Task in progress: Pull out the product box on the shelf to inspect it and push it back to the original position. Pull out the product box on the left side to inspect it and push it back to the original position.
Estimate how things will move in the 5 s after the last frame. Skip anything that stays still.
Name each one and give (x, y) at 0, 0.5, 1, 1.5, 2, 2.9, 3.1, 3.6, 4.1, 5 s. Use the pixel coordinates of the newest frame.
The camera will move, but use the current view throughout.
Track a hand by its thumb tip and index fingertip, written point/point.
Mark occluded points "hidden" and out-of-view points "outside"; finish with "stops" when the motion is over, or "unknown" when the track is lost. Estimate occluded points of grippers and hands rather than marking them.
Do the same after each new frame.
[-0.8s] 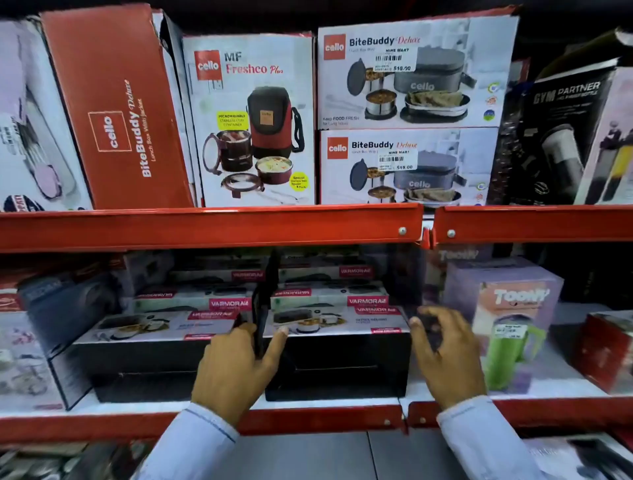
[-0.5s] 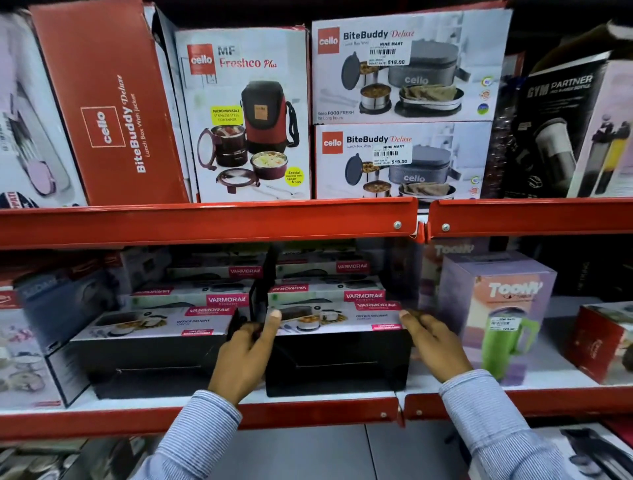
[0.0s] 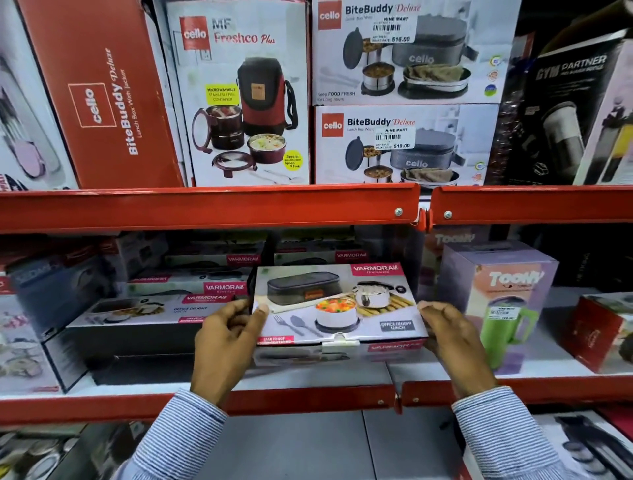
Varmora lunch box carton: (338, 313) (331, 315) (331, 335) stops
Varmora lunch box carton: (148, 338) (148, 338) (148, 338) (148, 338) (148, 338) (129, 340) (130, 326) (145, 308) (170, 338) (165, 350)
left hand: (264, 308)/(255, 300) (266, 338)/(256, 317) (271, 363)/(261, 346) (272, 367)/(254, 335) (193, 376)/(175, 319) (69, 334)/(77, 342) (50, 320)/(81, 333) (76, 333)/(64, 324) (105, 374)/(95, 351) (90, 372)/(90, 354)
right hand: (420, 308)/(413, 306) (398, 346)/(403, 322) (395, 361)/(399, 337) (407, 355)/(412, 329) (265, 362)/(287, 302) (200, 322)/(233, 315) (210, 314)/(235, 305) (214, 333)/(225, 323) (225, 368)/(238, 351) (231, 381)/(244, 355)

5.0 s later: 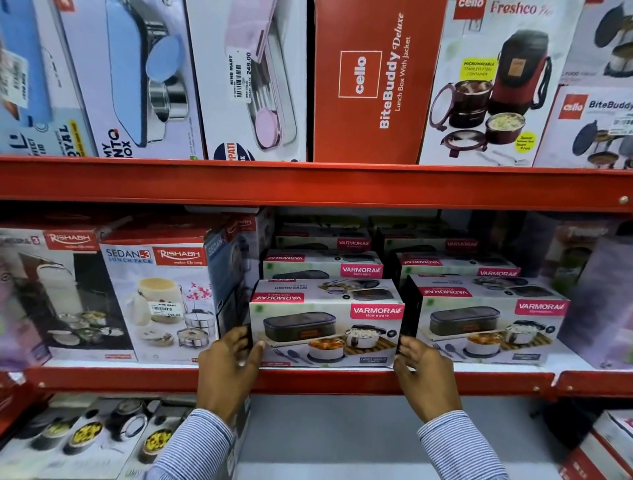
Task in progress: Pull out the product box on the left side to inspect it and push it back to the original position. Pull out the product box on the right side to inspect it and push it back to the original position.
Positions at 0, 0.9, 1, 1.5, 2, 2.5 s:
left hand: (263, 342)/(253, 325) (292, 350)/(271, 298) (323, 344)/(298, 285) (493, 368)/(464, 305) (464, 354)/(417, 320) (442, 343)/(433, 330)
right hand: (398, 358)/(399, 334) (433, 342)/(438, 313) (438, 341)/(455, 299) (551, 358)/(577, 309) (550, 350)/(560, 323) (561, 359)/(546, 331)

